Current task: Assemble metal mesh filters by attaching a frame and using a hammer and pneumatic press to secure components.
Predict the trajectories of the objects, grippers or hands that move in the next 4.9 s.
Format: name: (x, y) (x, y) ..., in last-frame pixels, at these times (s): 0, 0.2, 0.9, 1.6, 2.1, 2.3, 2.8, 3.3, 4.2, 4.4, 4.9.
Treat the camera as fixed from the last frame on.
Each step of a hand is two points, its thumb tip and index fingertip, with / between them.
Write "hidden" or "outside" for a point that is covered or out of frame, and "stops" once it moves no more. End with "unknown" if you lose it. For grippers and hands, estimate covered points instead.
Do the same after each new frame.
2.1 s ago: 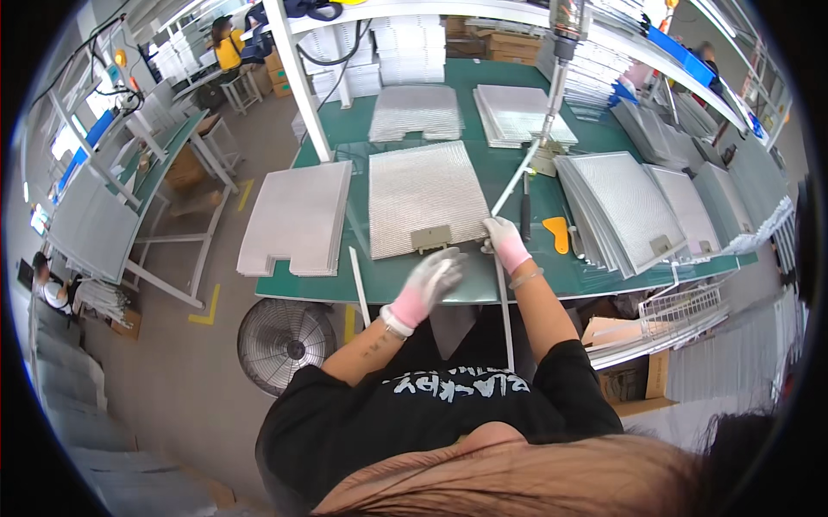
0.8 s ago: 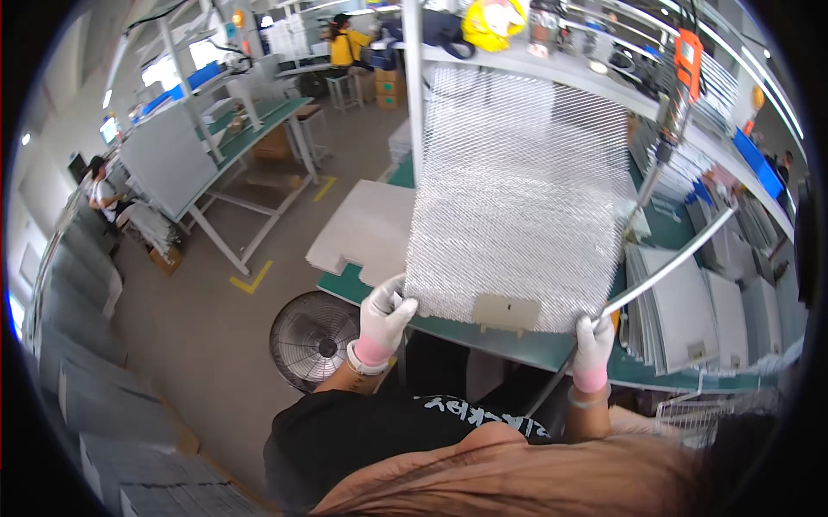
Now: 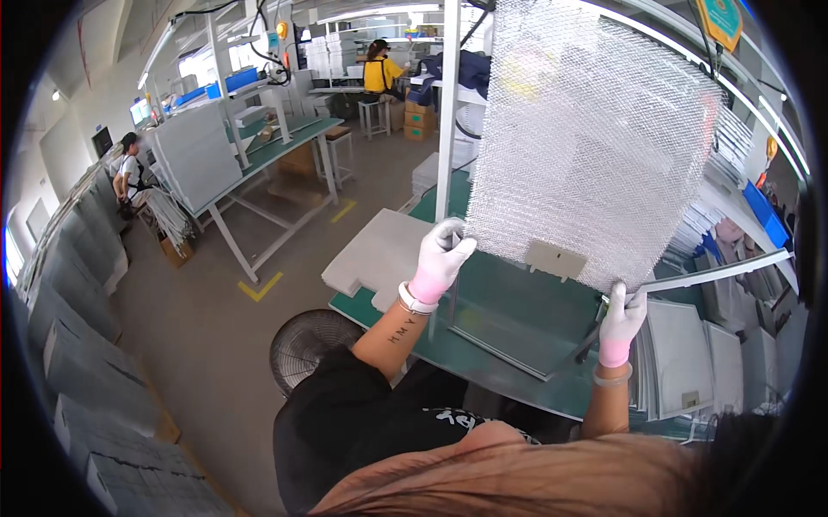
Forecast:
mesh filter panel with latch: (585, 155) (590, 165) (589, 168) (594, 172) (560, 243) (560, 248) (528, 308) (534, 313) (531, 301) (530, 326) (485, 407)
aluminum frame strip: (589, 339) (588, 341) (588, 334) (591, 331) (590, 341) (592, 340) (600, 341) (602, 351) (590, 337) (622, 339) (569, 405)
left hand: (472, 240)/(470, 230) (477, 246)/(476, 229) (475, 245)/(476, 227) (490, 255)/(492, 238) (472, 282)/(480, 249) (483, 250)/(485, 231) (463, 306)/(469, 293) (426, 357)/(422, 355) (467, 259)/(471, 246) (455, 312)/(465, 308) (444, 358)/(469, 352)
right hand: (619, 284)/(628, 270) (621, 287)/(631, 273) (619, 294)/(620, 288) (624, 309)/(623, 321) (603, 316)/(609, 295) (613, 303)/(617, 297) (571, 347)/(577, 335) (578, 353)/(580, 345) (620, 304)/(617, 298) (617, 344)/(608, 345) (576, 443)/(566, 437)

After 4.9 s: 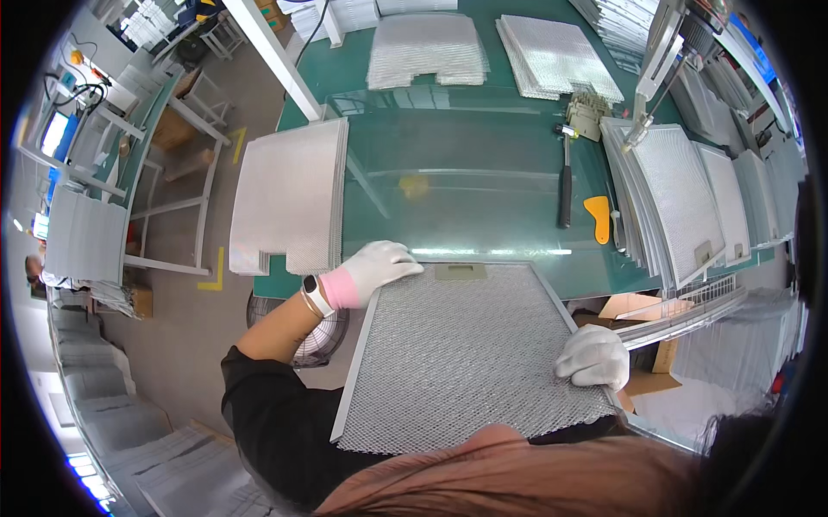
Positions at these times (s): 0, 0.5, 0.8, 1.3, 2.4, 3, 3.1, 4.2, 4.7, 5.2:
mesh filter panel with latch: (466, 355) (469, 223) (470, 210) (462, 203) (456, 194) (453, 190) (451, 189) (424, 179) stops
aluminum frame strip: (567, 321) (583, 253) (577, 243) (574, 241) (562, 254) (556, 245) (556, 244) (438, 142) (442, 138) (421, 151)
black-handled hammer: (565, 178) (565, 178) (565, 178) hidden hidden hidden hidden (682, 259) (763, 260) (570, 227)
left hand: (396, 291)/(420, 271) (333, 223)/(335, 210) (344, 202)/(339, 174) (344, 195)/(336, 164) (374, 161)/(306, 140) (325, 148)/(308, 120) (330, 147)/(311, 119) (588, 224)/(610, 157) (588, 216)/(599, 144) (558, 262)/(540, 257)
right hand: (585, 392)/(572, 377) (604, 221)/(599, 207) (588, 190)/(604, 170) (605, 199)/(613, 150) (539, 187)/(476, 156) (523, 177)/(453, 143) (524, 183)/(456, 145) (678, 322)/(701, 277) (711, 316)/(751, 282) (581, 268)/(586, 236)

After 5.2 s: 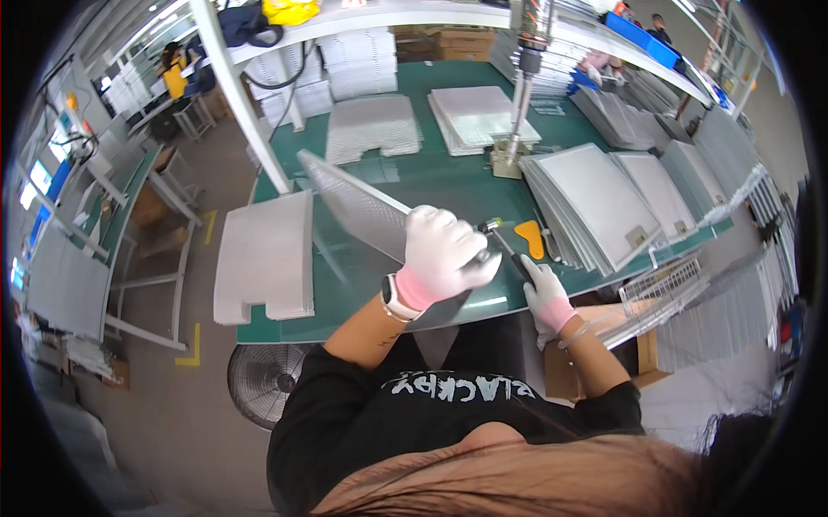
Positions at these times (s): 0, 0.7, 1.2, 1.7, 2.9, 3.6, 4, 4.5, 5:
mesh filter panel with latch: (375, 220) (461, 245) (601, 198) stops
aluminum frame strip: (369, 189) (468, 159) (626, 179) (629, 181) hidden hidden hidden hidden hidden
fine notched mesh sheet: hidden hidden (275, 250) (233, 187) hidden (404, 242) stops
thin notched mesh sheet: hidden hidden hidden hidden (364, 126) (373, 132) (379, 156) (411, 217) (421, 272)
thin notched mesh sheet: hidden hidden hidden hidden hidden (342, 157) (354, 171) stops
left hand: (484, 256)/(465, 252) (311, 187)/(344, 170) (301, 299)/(266, 287) (203, 271)/(209, 257) unknown
right hand: (527, 285)/(526, 256) (560, 246)/(568, 222) (651, 238)/(657, 230) (617, 260)/(626, 240) (404, 121)/(403, 114) (423, 130)/(416, 118) (433, 139)/(426, 126) (490, 229)/(492, 204) (480, 316)/(486, 282)

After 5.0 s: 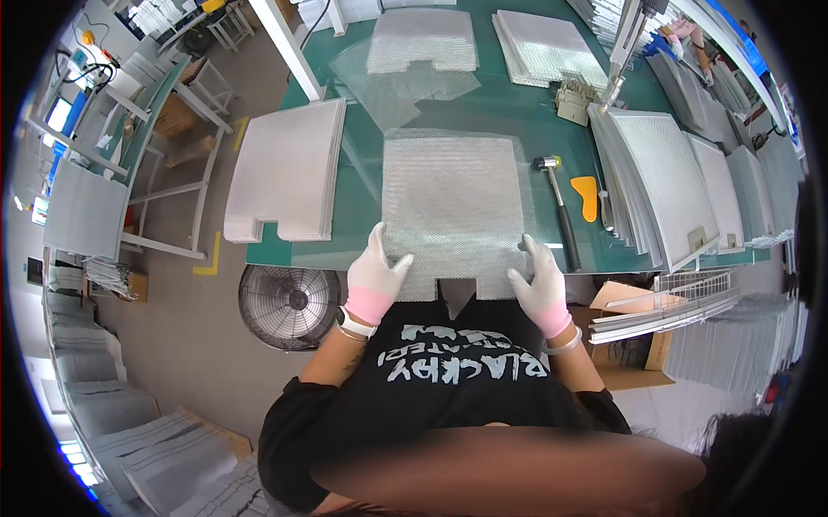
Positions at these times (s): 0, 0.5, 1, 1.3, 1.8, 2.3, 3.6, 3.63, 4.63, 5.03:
fine notched mesh sheet: (452, 220) (451, 217) (452, 218) (448, 215) (448, 215) (447, 190) (451, 174) (451, 174) hidden hidden
thin notched mesh sheet: (458, 209) (451, 215) (452, 215) (448, 212) (448, 212) (447, 187) (451, 172) (451, 172) hidden hidden
thin notched mesh sheet: (399, 85) (399, 85) (399, 85) (399, 84) (369, 50) (376, 54) stops
shiny corrugated mesh sheet: (550, 48) (550, 48) (550, 48) (550, 48) (550, 48) (550, 48) (522, 18) (504, 23) (450, 168) (450, 173)
left hand: (411, 258)/(381, 224) (408, 257)/(377, 223) (408, 238)/(401, 206) (389, 107)/(358, 99) (343, 60)/(318, 39) (427, 238)/(424, 195) (434, 199)/(431, 159) (436, 200)/(431, 158) (418, 212)/(393, 173) (418, 215)/(394, 177)
right hand: (514, 272)/(529, 236) (505, 271)/(521, 237) (508, 265)/(510, 230) (502, 269)/(498, 236) (500, 270)/(496, 236) (503, 227)/(497, 202) (566, 52)/(572, 42) (559, 68)/(564, 55) (514, 216)/(532, 178) (512, 219)/(520, 197)

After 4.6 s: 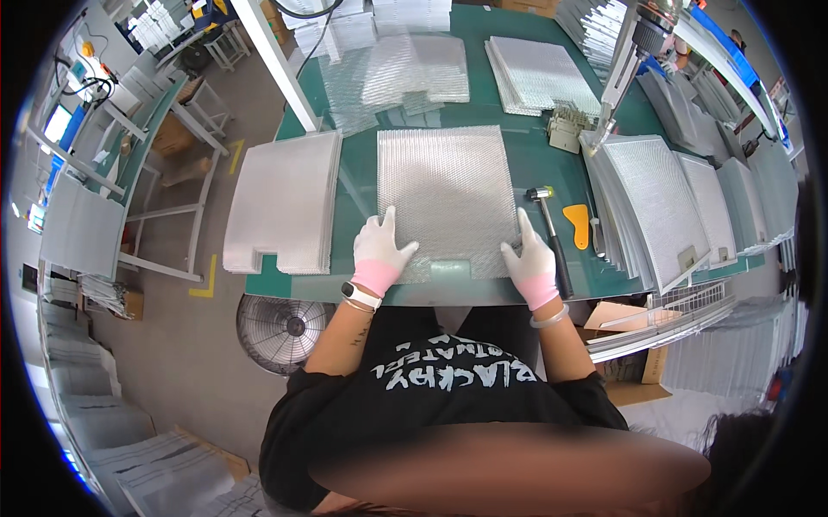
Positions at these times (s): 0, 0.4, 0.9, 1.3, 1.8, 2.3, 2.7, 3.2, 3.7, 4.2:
shiny corrugated mesh sheet: (445, 200) (445, 204) (444, 201) (446, 214) (448, 231) (447, 232) (444, 232) (444, 232) (463, 262) (461, 249)
small metal latch: hidden hidden hidden (562, 122) (544, 142) (457, 319) (452, 315) (448, 314) (499, 336) (490, 320)
left hand: (414, 244)/(389, 205) (414, 246)/(390, 209) (415, 244)/(391, 207) (413, 259)/(406, 216) (431, 331)/(430, 327) (421, 309)/(433, 310) (444, 316)/(447, 323) (433, 356)/(442, 348) (502, 326)/(511, 290) (483, 303)/(500, 282)
right hand: (507, 246)/(525, 208) (506, 249)/(513, 227) (504, 248)/(510, 229) (553, 139)/(560, 124) (540, 157)/(544, 153) (466, 319)/(456, 314) (474, 305)/(465, 311) (458, 320)/(446, 322) (512, 320)/(498, 320) (485, 311)/(475, 307)

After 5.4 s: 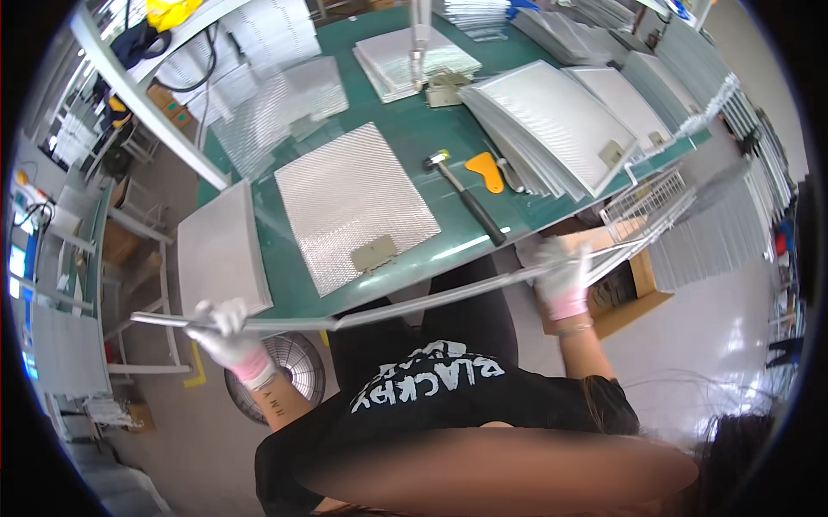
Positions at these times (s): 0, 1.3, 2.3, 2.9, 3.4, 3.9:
shiny corrugated mesh sheet: (352, 207) (338, 188) (343, 181) (339, 194) (345, 216) (348, 167)
small metal latch: (374, 253) (347, 234) (348, 225) (353, 238) (367, 253) (384, 251)
aluminum frame strip: (414, 306) (434, 246) (436, 249) (437, 240) (455, 254) (476, 270)
left hand: (194, 324)/(220, 297) (393, 209)/(404, 203) (404, 198)/(404, 196) (403, 203)/(414, 202) (301, 264)/(296, 249) (322, 275)/(288, 233)
right hand: (579, 242)/(560, 246) (439, 257)/(436, 228) (441, 267)/(439, 238) (430, 237)/(426, 212) (424, 213)/(424, 212) (454, 219)/(452, 216)

